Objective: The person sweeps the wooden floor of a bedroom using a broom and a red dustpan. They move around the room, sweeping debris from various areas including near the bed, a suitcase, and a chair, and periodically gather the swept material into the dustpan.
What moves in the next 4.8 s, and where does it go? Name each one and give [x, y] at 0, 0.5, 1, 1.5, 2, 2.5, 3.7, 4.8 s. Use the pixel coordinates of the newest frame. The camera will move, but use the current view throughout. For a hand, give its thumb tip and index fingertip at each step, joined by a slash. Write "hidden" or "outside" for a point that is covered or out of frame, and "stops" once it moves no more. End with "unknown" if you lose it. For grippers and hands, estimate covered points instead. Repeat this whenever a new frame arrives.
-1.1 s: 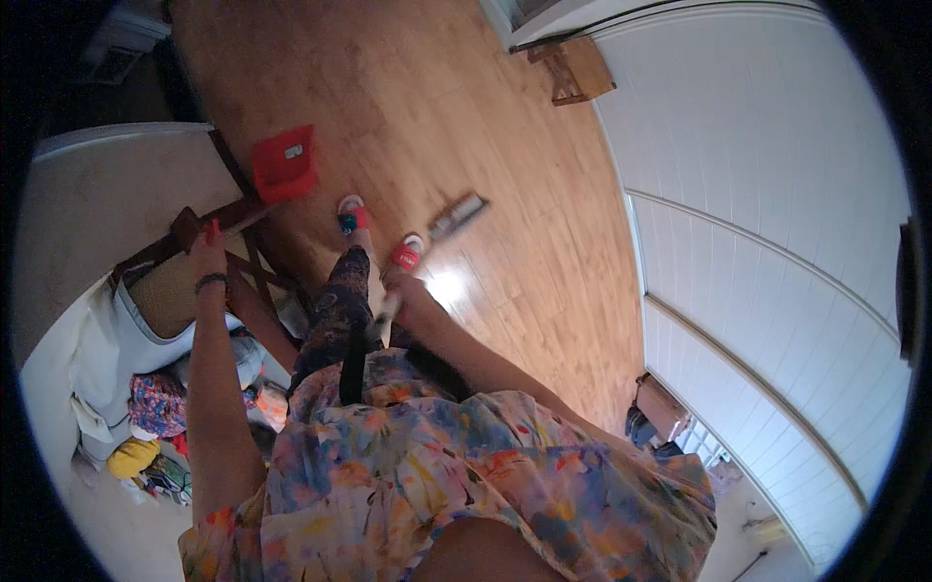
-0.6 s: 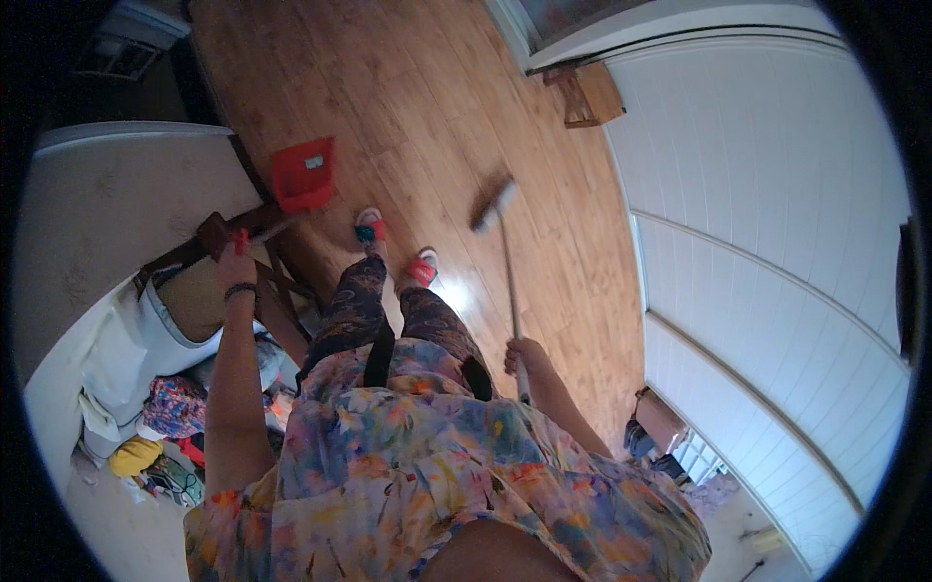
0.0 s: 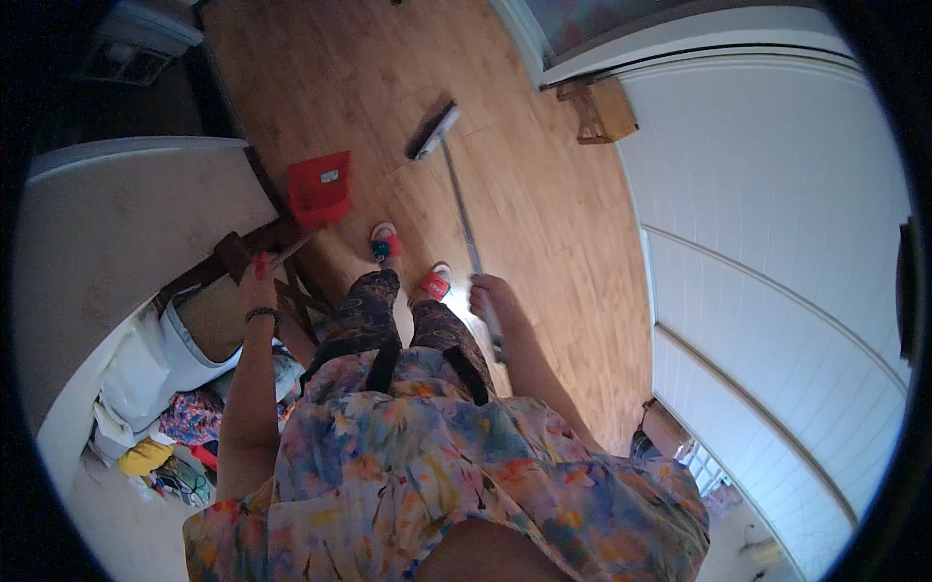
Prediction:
long-handled grey broom: [462, 212] [566, 247] [521, 177] [595, 213] [592, 154] [502, 66] hidden outside
red long-handled dustpan: [319, 194] [336, 181] [331, 184] [351, 178] [364, 176] [354, 162] [330, 133] [333, 159]
left hand: [270, 263]/[253, 260] [267, 272]/[254, 266] [266, 275]/[262, 269] [286, 273]/[287, 275] [315, 266]/[314, 270] [329, 267]/[323, 268] [343, 238]/[344, 240] [377, 234]/[380, 243]
right hand: [474, 279]/[482, 288] [537, 260]/[536, 267] [525, 245]/[530, 253] [579, 235]/[578, 241] [602, 216]/[608, 218] [548, 125]/[558, 127] outside [509, 18]/[500, 16]

